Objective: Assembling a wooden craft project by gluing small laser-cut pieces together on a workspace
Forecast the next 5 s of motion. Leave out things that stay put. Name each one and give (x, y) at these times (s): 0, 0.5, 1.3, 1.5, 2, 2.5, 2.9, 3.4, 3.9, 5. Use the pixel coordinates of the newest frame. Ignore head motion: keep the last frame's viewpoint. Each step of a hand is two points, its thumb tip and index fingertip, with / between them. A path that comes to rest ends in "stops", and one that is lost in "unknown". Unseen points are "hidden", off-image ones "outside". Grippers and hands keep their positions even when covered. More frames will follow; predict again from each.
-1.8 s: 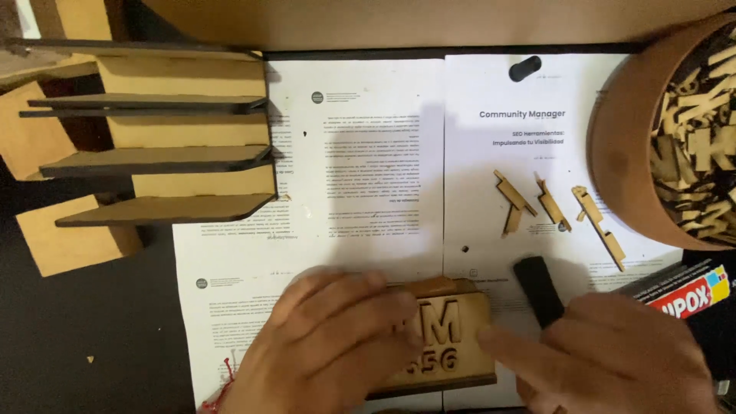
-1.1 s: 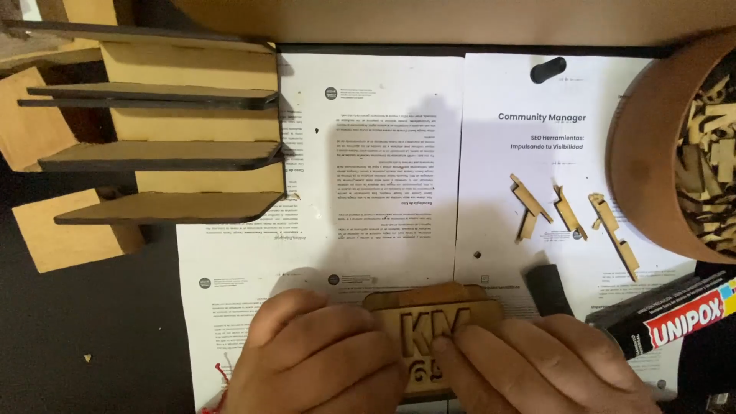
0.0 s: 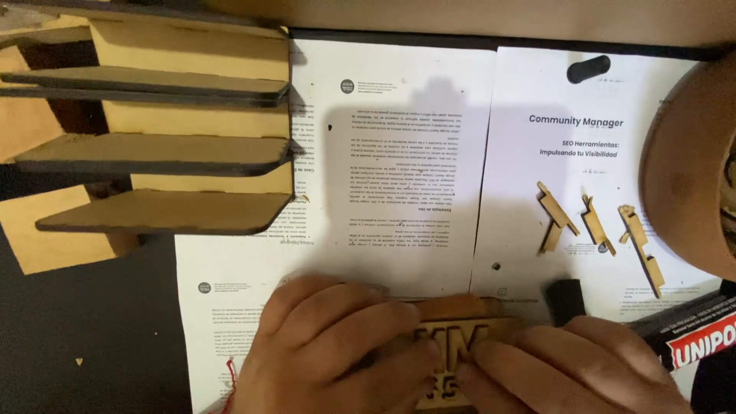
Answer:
left hand: (423, 369)/(435, 357) (427, 361)/(433, 344) (426, 360)/(432, 343) (424, 365)/(436, 344) (431, 368)/(436, 346) (420, 368)/(438, 358) (420, 357)/(433, 343) (430, 354)/(459, 360) (438, 353)/(464, 356) outside
right hand: (511, 390)/(456, 359) (502, 382)/(455, 352) (502, 391)/(457, 357) (507, 391)/(456, 357) (502, 387)/(454, 359) (510, 391)/(473, 361) (540, 388)/(503, 348) (537, 380)/(500, 343) (525, 391)/(488, 355) outside/(615, 396)

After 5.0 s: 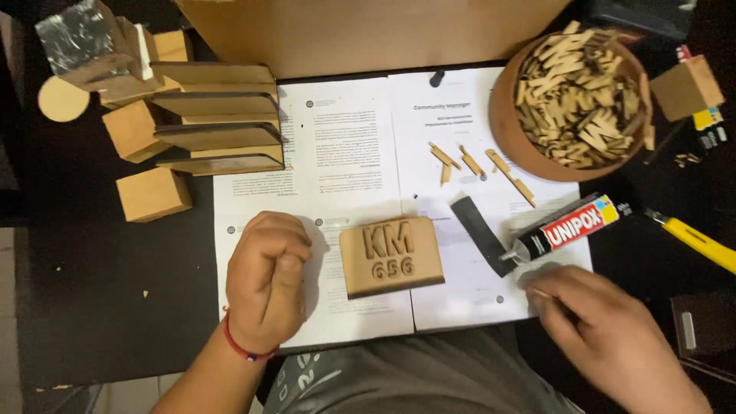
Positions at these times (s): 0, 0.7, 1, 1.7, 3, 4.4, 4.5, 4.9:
thin wooden glue stick with star tip: (543, 294) (550, 271) (560, 276) stops
left hand: (289, 255)/(305, 255) (312, 297)/(323, 301) outside (298, 315)/(337, 277) outside outside outside (279, 396)/(320, 384)
right hand: (539, 304)/(527, 291) (584, 332)/(580, 313) outside (448, 362)/(442, 352) outside (551, 391)/(549, 410) (549, 360)/(553, 371) (502, 382)/(498, 360)

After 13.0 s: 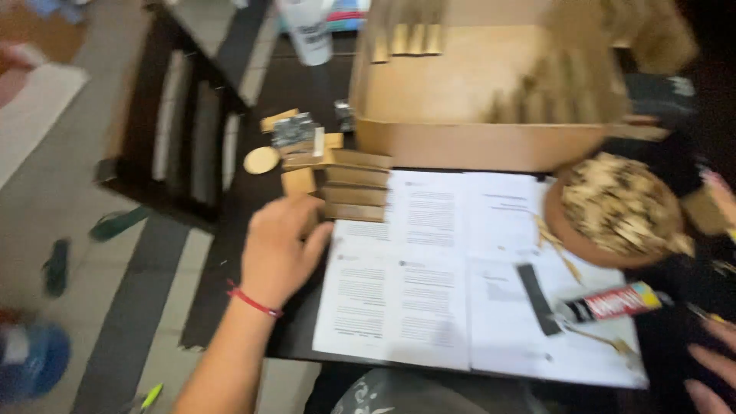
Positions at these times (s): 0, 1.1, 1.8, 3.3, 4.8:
wooden holder with engraved face: hidden (396, 317) (396, 317) (409, 313) (463, 300)
small wooden block: hidden (298, 225) (392, 314) (410, 305) hidden
left hand: (332, 228)/(325, 211) (296, 229)/(285, 208) (381, 323)/(394, 300) (395, 318)/(408, 293) (359, 221)/(362, 187)

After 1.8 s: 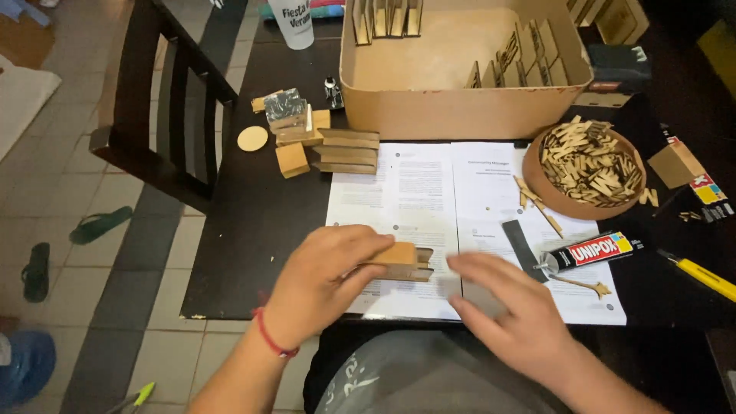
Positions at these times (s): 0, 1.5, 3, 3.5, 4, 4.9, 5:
wooden holder with engraved face: (393, 265) (405, 262) (455, 247) (487, 239) (488, 270) (473, 332) (477, 334)
small wooden block: (391, 254) (406, 255) hidden hidden hidden (465, 303) (470, 305)
left hand: (380, 265)/(392, 239) (392, 268)/(404, 242) (353, 183)/(356, 150) (309, 202)/(300, 154) outside/(369, 240) (442, 322)/(435, 289) (446, 324)/(438, 295)
right hand: (459, 302)/(454, 266) (420, 269)/(410, 245) (456, 282)/(435, 215) (486, 285)/(483, 188) (499, 323)/(496, 225) (483, 377)/(499, 306) (493, 380)/(495, 303)

